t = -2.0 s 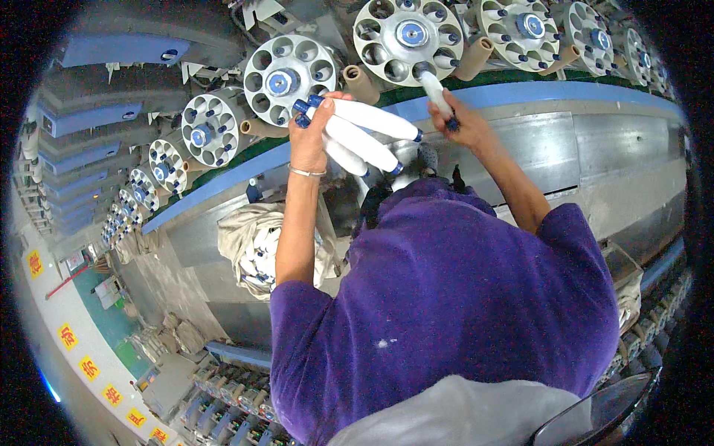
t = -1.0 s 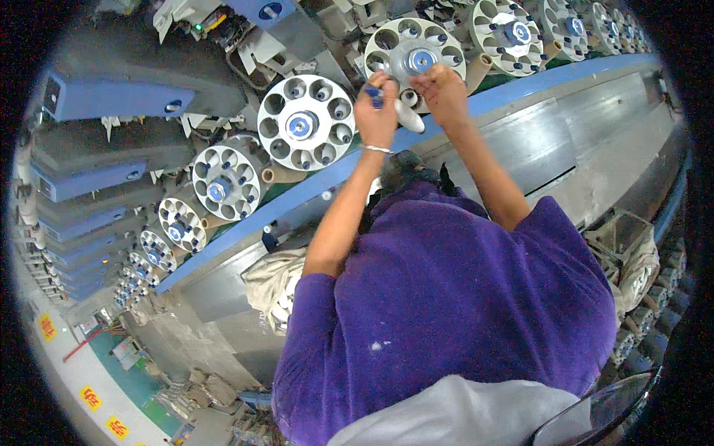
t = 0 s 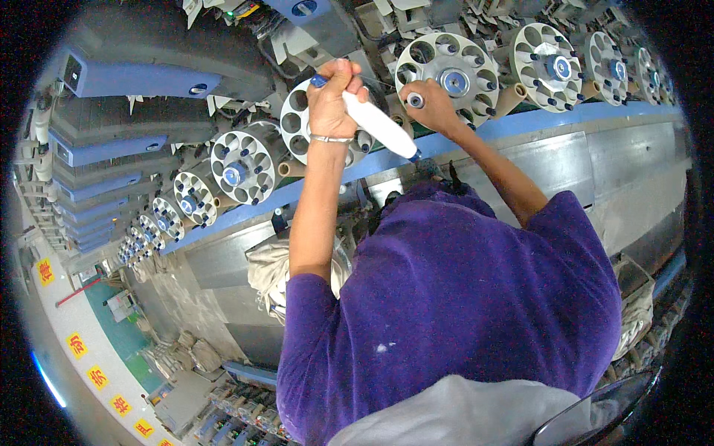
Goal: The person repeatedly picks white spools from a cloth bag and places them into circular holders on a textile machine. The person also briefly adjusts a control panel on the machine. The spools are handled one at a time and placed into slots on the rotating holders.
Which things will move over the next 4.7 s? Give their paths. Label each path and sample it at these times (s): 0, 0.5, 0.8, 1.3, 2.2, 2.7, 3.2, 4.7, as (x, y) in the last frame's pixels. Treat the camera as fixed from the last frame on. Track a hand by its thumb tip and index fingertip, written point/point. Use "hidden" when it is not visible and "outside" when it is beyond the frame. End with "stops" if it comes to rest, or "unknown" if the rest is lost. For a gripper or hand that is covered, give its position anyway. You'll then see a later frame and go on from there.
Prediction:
white yarn spool with blue tips: (375, 122) (391, 99) (405, 67) hidden hidden hidden hidden hidden
white yarn spool with blue tips: hidden hidden hidden hidden (306, 259) (265, 233) (271, 228) hidden
white yarn spool with blue tips: hidden hidden hidden hidden (318, 299) (316, 302) (270, 262) (264, 190)
left hand: (338, 64)/(343, 68) (354, 31)/(385, 33) (417, 50)/(420, 51) (350, 97)/(339, 85) (302, 304)/(305, 305) (282, 288)/(290, 293) (240, 231)/(252, 228) (224, 174)/(229, 174)
right hand: (406, 107)/(405, 95) (388, 92)/(385, 84) (412, 48)/(421, 53) (473, 61)/(474, 68) (319, 266)/(305, 255) (275, 245)/(272, 231) (326, 204)/(329, 209) (362, 98)/(363, 90)

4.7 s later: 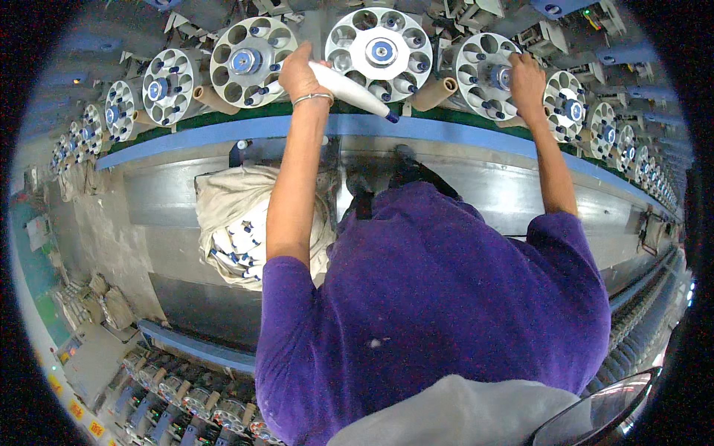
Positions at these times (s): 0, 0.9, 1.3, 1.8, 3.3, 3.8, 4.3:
white yarn spool with blue tips: (351, 91) (375, 103) hidden hidden hidden hidden hidden
white yarn spool with blue tips: hidden hidden hidden hidden (335, 124) (339, 77) hidden
white yarn spool with blue tips: hidden hidden hidden hidden (316, 146) (321, 107) (295, 98)
left hand: (305, 43)/(307, 48) (346, 60)/(340, 62) (324, 155)/(316, 155) (278, 235)/(279, 236) (303, 84)/(321, 96) (294, 52)/(306, 58) (273, 44)/(285, 51)
right hand: (499, 69)/(505, 64) (389, 110)/(381, 118) (399, 60)/(392, 58) (299, 166)/(287, 163) (359, 117)/(350, 110) (346, 95)/(347, 93) (378, 29)/(376, 27)

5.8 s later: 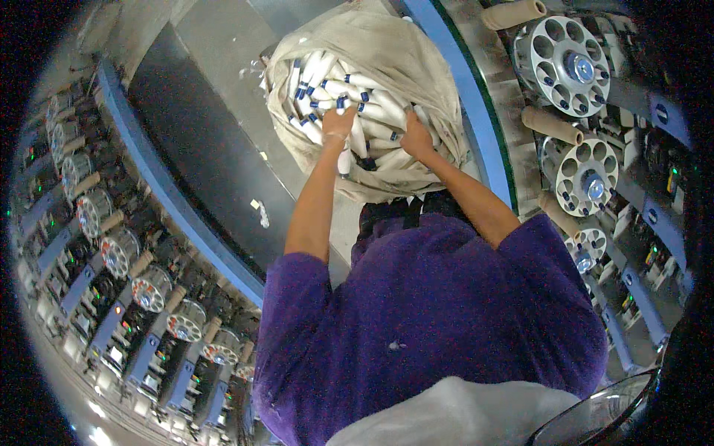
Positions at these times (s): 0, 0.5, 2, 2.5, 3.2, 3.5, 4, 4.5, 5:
white yarn spool with blue tips: (419, 116) (475, 103) hidden hidden hidden hidden hidden hidden hidden
white yarn spool with blue tips: (358, 136) (452, 103) (564, 170) (571, 180) hidden hidden hidden hidden hidden
white yarn spool with blue tips: (344, 156) (417, 110) (542, 161) (559, 164) (600, 168) hidden hidden hidden hidden
white yarn spool with blue tips: hidden hidden hidden hidden hidden hidden hidden (365, 85) (356, 60)
left hand: (354, 110)/(341, 115) (441, 58)/(450, 61) (584, 145)/(576, 145) (593, 138)/(592, 132) (613, 176)/(613, 173) (566, 228)/(562, 225) (493, 117)/(501, 98) (289, 90)/(279, 98) (298, 79)/(289, 86)
right hand: (405, 132)/(409, 112) (494, 117)/(476, 117) (568, 208)/(560, 196) (569, 185)/(565, 177) (602, 194)/(599, 194) (606, 216)/(605, 217) (577, 208)/(585, 210) (379, 89)/(374, 73) (362, 71)/(357, 62)

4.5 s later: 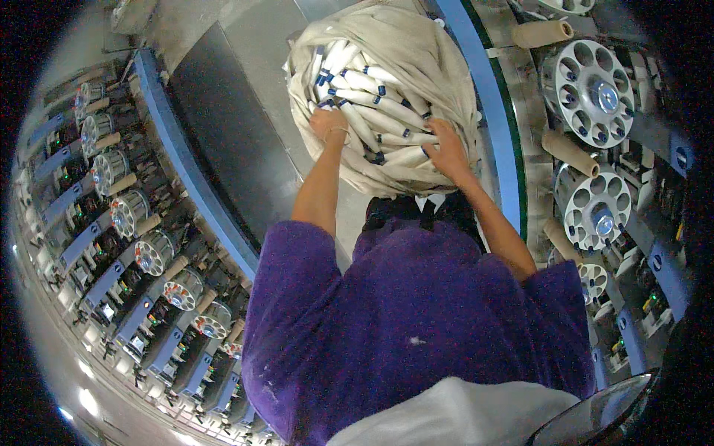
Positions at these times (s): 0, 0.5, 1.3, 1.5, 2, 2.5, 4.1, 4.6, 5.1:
white yarn spool with blue tips: (419, 138) (415, 104) (563, 210) (572, 212) hidden hidden hidden hidden hidden
white yarn spool with blue tips: hidden hidden (555, 201) (569, 204) (577, 200) (589, 210) hidden hidden hidden
white yarn spool with blue tips: hidden hidden (544, 187) (554, 195) (564, 184) (576, 153) hidden hidden hidden
left hand: (335, 111)/(322, 116) (349, 107)/(337, 110) (578, 175)/(571, 179) (592, 180)/(582, 185) (595, 164)/(591, 168) (607, 165)/(607, 162) (598, 180)/(598, 171) (376, 84)/(372, 80) (349, 66)/(343, 74)
right hand: (433, 146)/(432, 128) (419, 120)/(415, 106) (575, 228)/(568, 212) (566, 225)/(555, 216) (572, 201)/(567, 193) (584, 202)/(584, 195) (594, 223)/(591, 216) (604, 200)/(612, 197) (396, 98)/(399, 87)

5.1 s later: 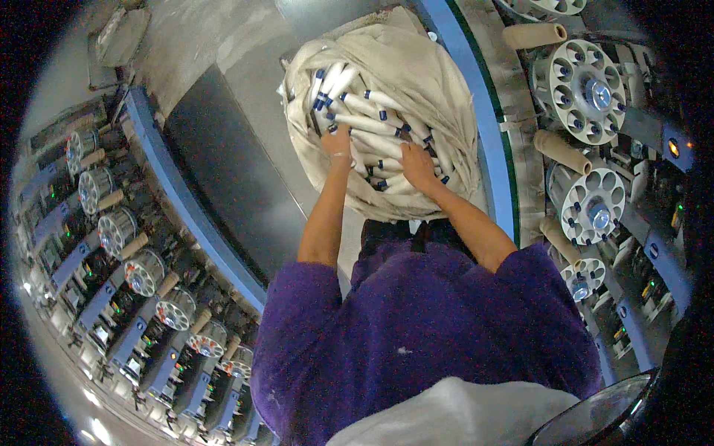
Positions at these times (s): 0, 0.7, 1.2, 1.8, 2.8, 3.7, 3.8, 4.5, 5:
white yarn spool with blue tips: (385, 146) (457, 197) (558, 217) (571, 216) hidden hidden hidden hidden hidden
white yarn spool with blue tips: hidden (382, 131) (547, 202) (581, 204) (589, 212) hidden hidden hidden hidden
white yarn spool with blue tips: hidden hidden (528, 206) (560, 203) (547, 160) (580, 111) (614, 103) (505, 20) (506, 18)
left hand: (349, 124)/(341, 130) (379, 143)/(377, 121) (562, 184)/(565, 179) (603, 191)/(592, 188) (589, 127)/(576, 125) (598, 130)/(584, 120) (621, 129)/(627, 103) outside outside
right hand: (400, 163)/(404, 148) (449, 221)/(445, 198) (542, 243)/(531, 244) (578, 221)/(566, 211) (582, 219)/(572, 210) (607, 225)/(613, 224) (616, 218)/(622, 216) (588, 137)/(587, 130) (511, 23)/(496, 22)

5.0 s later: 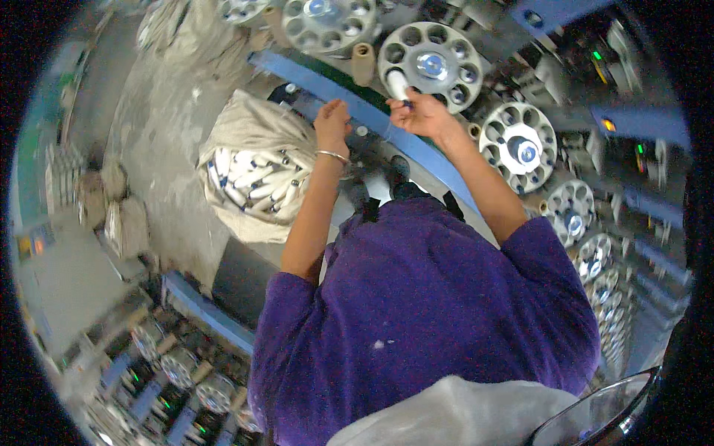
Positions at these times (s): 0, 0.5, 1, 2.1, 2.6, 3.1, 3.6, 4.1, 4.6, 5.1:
white yarn spool with blue tips: hidden hidden (252, 156) (315, 114) (398, 94) hidden hidden hidden hidden hidden
white yarn spool with blue tips: hidden hidden hidden (296, 129) (382, 103) (362, 74) (379, 66) hidden hidden hidden
white yarn spool with blue tips: hidden hidden hidden (271, 144) (349, 115) (341, 99) (350, 89) (332, 114) (380, 71) (338, 115)
left hand: (341, 103)/(335, 102) (272, 201)/(271, 201) (243, 169)/(244, 175) (273, 103)/(285, 99) (360, 50)/(372, 63) (357, 34)/(347, 39) (366, 26)/(369, 33) (327, 55)/(328, 56) (379, 25)/(375, 17) (352, 61)/(357, 53)
right hand: (405, 88)/(392, 97) (426, 57)/(428, 45) (266, 159)/(252, 154) (332, 127)/(328, 131) (410, 103)/(401, 96) (382, 78)/(391, 84) (399, 73)/(391, 84) (423, 49)/(424, 53) (391, 96)/(394, 97) (592, 132)/(599, 143)

